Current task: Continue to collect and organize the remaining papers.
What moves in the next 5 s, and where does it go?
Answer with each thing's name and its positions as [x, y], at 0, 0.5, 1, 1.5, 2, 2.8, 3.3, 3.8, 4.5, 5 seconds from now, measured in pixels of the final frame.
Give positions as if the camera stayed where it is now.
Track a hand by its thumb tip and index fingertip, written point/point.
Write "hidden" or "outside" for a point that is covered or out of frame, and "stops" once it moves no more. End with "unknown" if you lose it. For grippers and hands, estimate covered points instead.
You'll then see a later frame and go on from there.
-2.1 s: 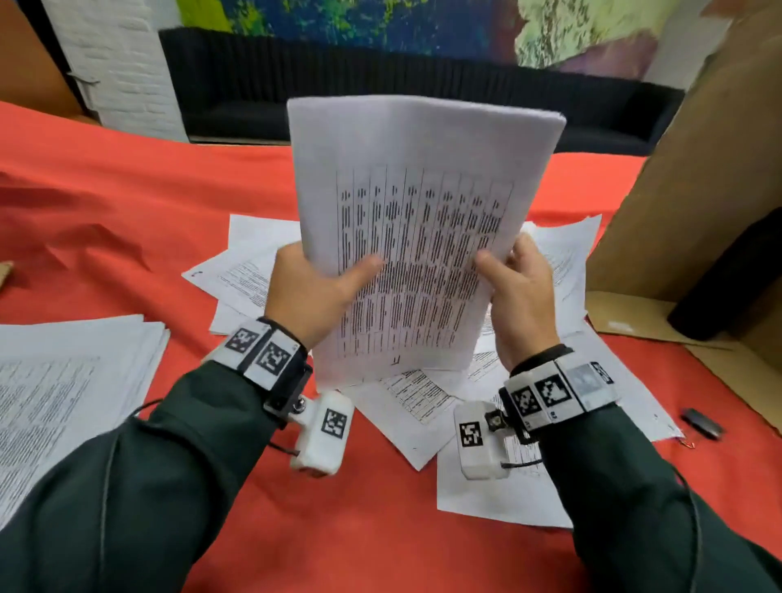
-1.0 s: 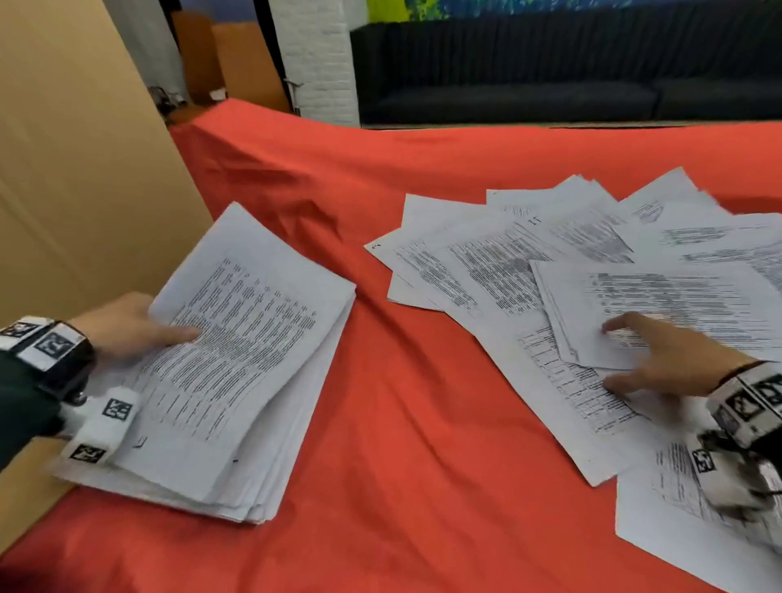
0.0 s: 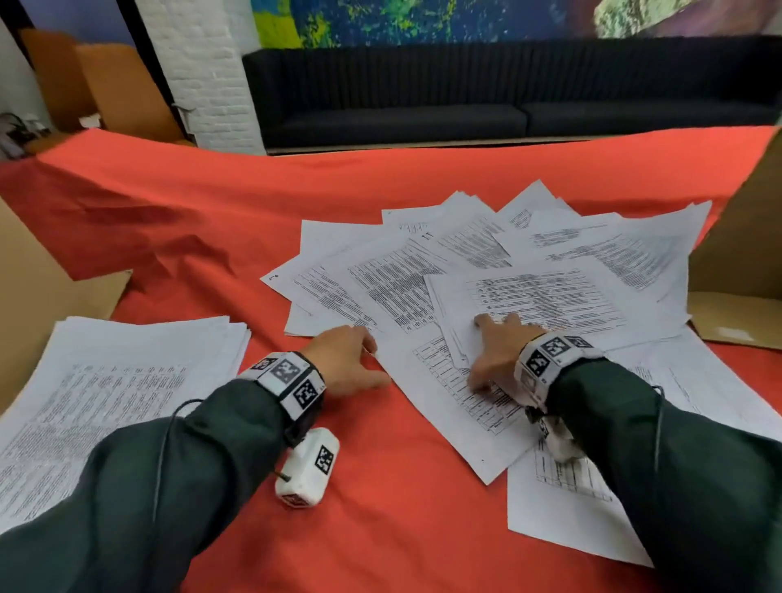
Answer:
stack of sheets printed with tables: [538, 306] [505, 296] [486, 375] [448, 362] [454, 371] [485, 359] [439, 394] [441, 411] [468, 416] [440, 421]
left hand: [389, 380]/[373, 352] [463, 306]/[462, 341] [478, 301]/[479, 326] [416, 351]/[405, 347] [420, 352]/[415, 351] [383, 277]/[408, 317] [411, 367]/[396, 347] [408, 365]/[410, 352] [461, 363]/[448, 352] [418, 375]/[404, 360]
right hand: [471, 393]/[479, 326] [524, 343]/[508, 343] [573, 434]/[520, 438] [645, 339]/[671, 313] [612, 274]/[629, 274] [587, 329]/[586, 307] [536, 345]/[588, 308] [554, 355]/[574, 330] [580, 294]/[575, 294] [630, 376]/[665, 354]

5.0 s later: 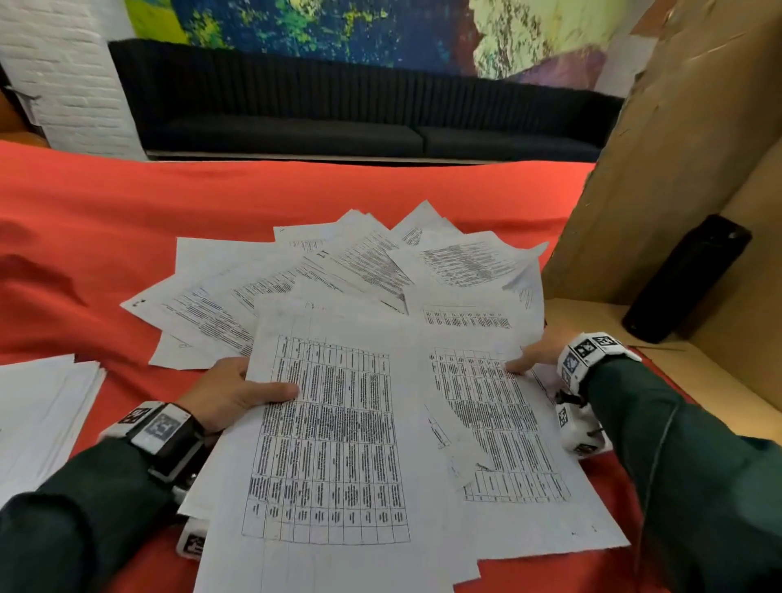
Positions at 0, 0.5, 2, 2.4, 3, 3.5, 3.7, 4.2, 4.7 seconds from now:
stack of sheets printed with tables: [342, 440] [344, 440] [373, 266] [372, 273] [347, 273] [391, 225] [365, 225] [353, 323] [347, 330]
left hand: [306, 400]/[296, 384] [314, 397]/[303, 377] [340, 237]/[323, 210] [332, 268]/[318, 244] [288, 229]/[278, 230] [286, 310]/[284, 281] [254, 256]/[226, 225] [265, 303]/[252, 291] [208, 232]/[222, 291]
right hand: [502, 376]/[530, 353] [494, 360]/[489, 341] [464, 213]/[485, 208] [453, 232]/[457, 246] [436, 235]/[442, 223] [473, 235]/[481, 215] [487, 259]/[511, 235] [475, 305]/[491, 286] [471, 288]/[470, 246]

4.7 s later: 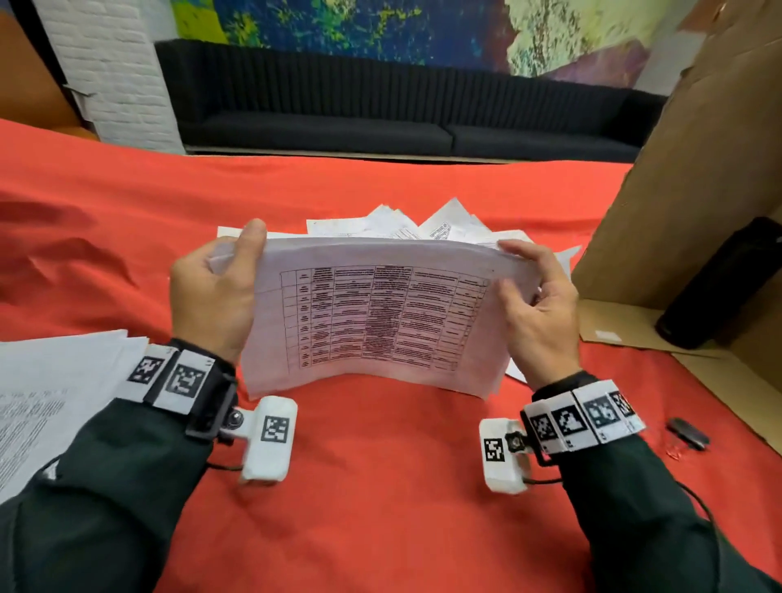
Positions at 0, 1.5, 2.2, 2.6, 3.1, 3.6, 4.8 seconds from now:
stack of sheets printed with tables: [381, 318] [385, 308] [427, 227] [427, 227] [413, 271] [322, 256] outside
left hand: [258, 220]/[269, 275] [302, 292]/[286, 277] [391, 188]/[377, 192] [381, 240]/[372, 206] [366, 273]/[345, 307] [281, 268]/[277, 274] [261, 313]/[191, 305]
right hand: [502, 283]/[503, 242] [494, 287]/[496, 268] [562, 111]/[595, 78] [514, 217]/[524, 210] [474, 281]/[472, 258] [416, 334]/[414, 324] [408, 356]/[409, 321]

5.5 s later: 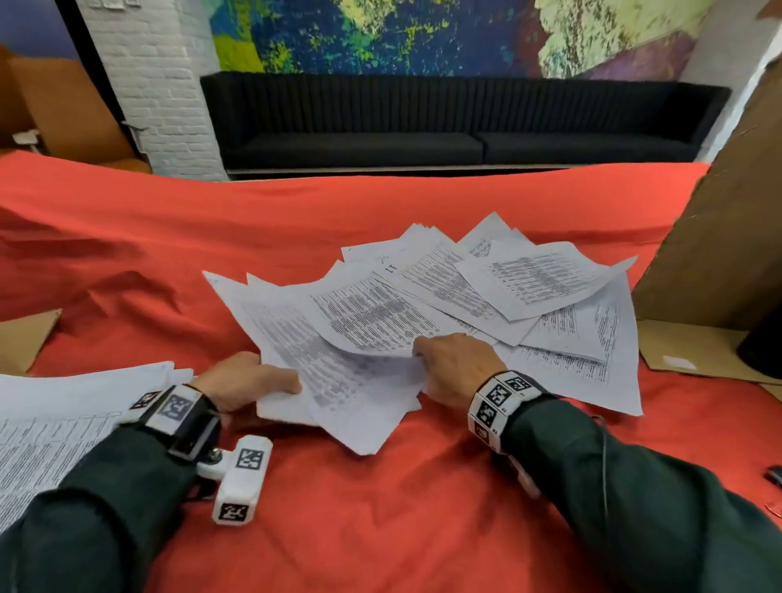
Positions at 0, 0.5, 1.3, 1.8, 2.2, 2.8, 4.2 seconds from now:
stack of printed sheets marked I.T: [336, 355] [322, 368] [332, 405] [328, 402] [340, 417] [339, 402] [382, 302]
left hand: [301, 394]/[300, 388] [293, 399]/[288, 389] [279, 414]/[285, 404] [252, 339]/[291, 358] [282, 423]/[292, 404] [287, 369]/[297, 378] [330, 269]/[317, 251]
right hand: [432, 374]/[419, 357] [408, 374]/[392, 369] [439, 380]/[396, 332] [335, 445]/[310, 451] [376, 424]/[340, 393] [368, 434]/[343, 425] [464, 263]/[480, 238]

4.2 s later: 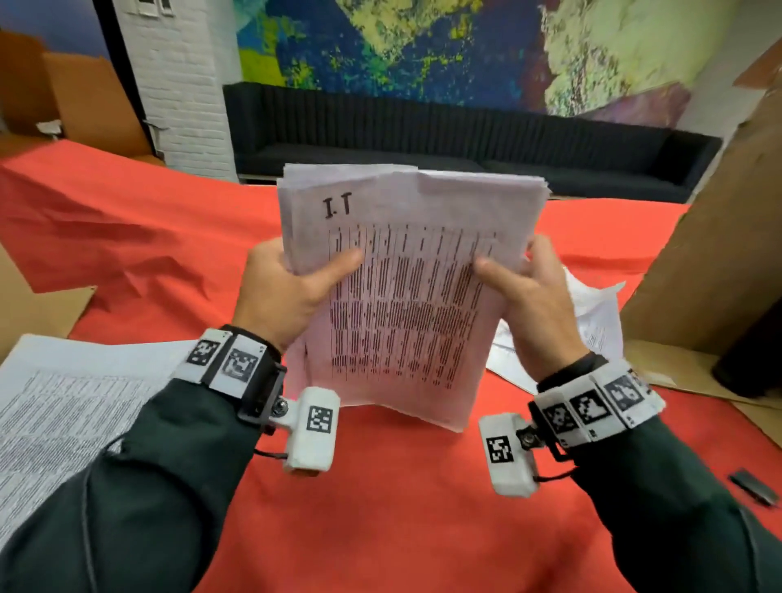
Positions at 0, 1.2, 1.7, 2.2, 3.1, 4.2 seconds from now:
stack of printed sheets marked I.T: [401, 293] [375, 273] [312, 302] [144, 380] stops
bunch of printed sheets marked Admin: [586, 318] [586, 318] [586, 318] [476, 315] [338, 310] [414, 295]
left hand: [362, 259]/[353, 243] [333, 314]/[329, 324] unknown
right hand: [475, 263]/[489, 244] [428, 308]/[432, 298] unknown

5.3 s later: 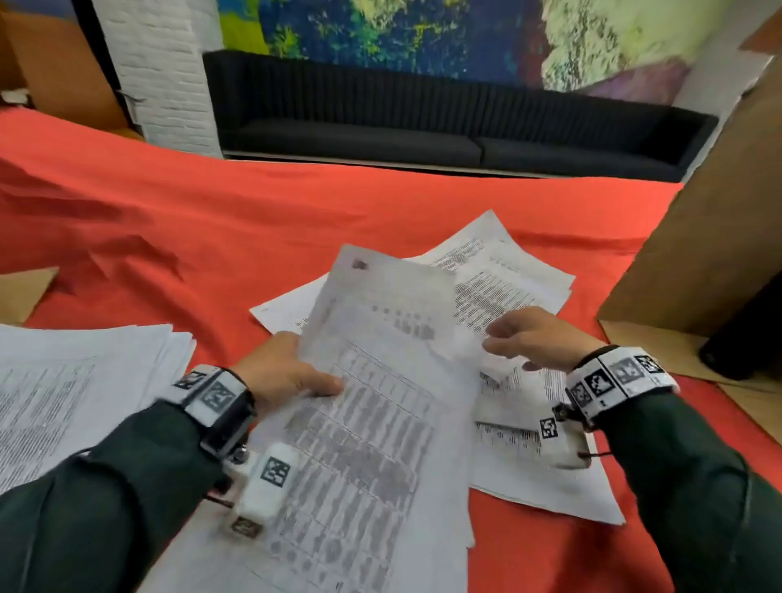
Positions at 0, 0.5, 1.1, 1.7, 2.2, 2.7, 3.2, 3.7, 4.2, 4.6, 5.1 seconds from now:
bunch of printed sheets marked Admin: [354, 440] [302, 417] [321, 425] [329, 410] [333, 379] [293, 397] [307, 434] [279, 402] [336, 407] [348, 295] [371, 252]
left hand: [344, 391]/[334, 377] [268, 357]/[264, 350] [285, 316]/[292, 353] [206, 299]/[275, 313] [247, 337]/[261, 336] [223, 348]/[216, 343] [240, 390]/[237, 379] [189, 368]/[205, 308] [264, 309]/[284, 349] [294, 291]/[245, 180] [327, 213]/[295, 176]
right hand: [482, 346]/[485, 338] [477, 361]/[473, 333] [396, 442]/[359, 427] [425, 347]/[445, 316] [434, 377]/[416, 354] [456, 358]/[482, 350] [503, 375]/[531, 360] [475, 424]/[486, 353] [406, 395]/[378, 376] [406, 353]/[439, 273] [451, 222]/[489, 190]

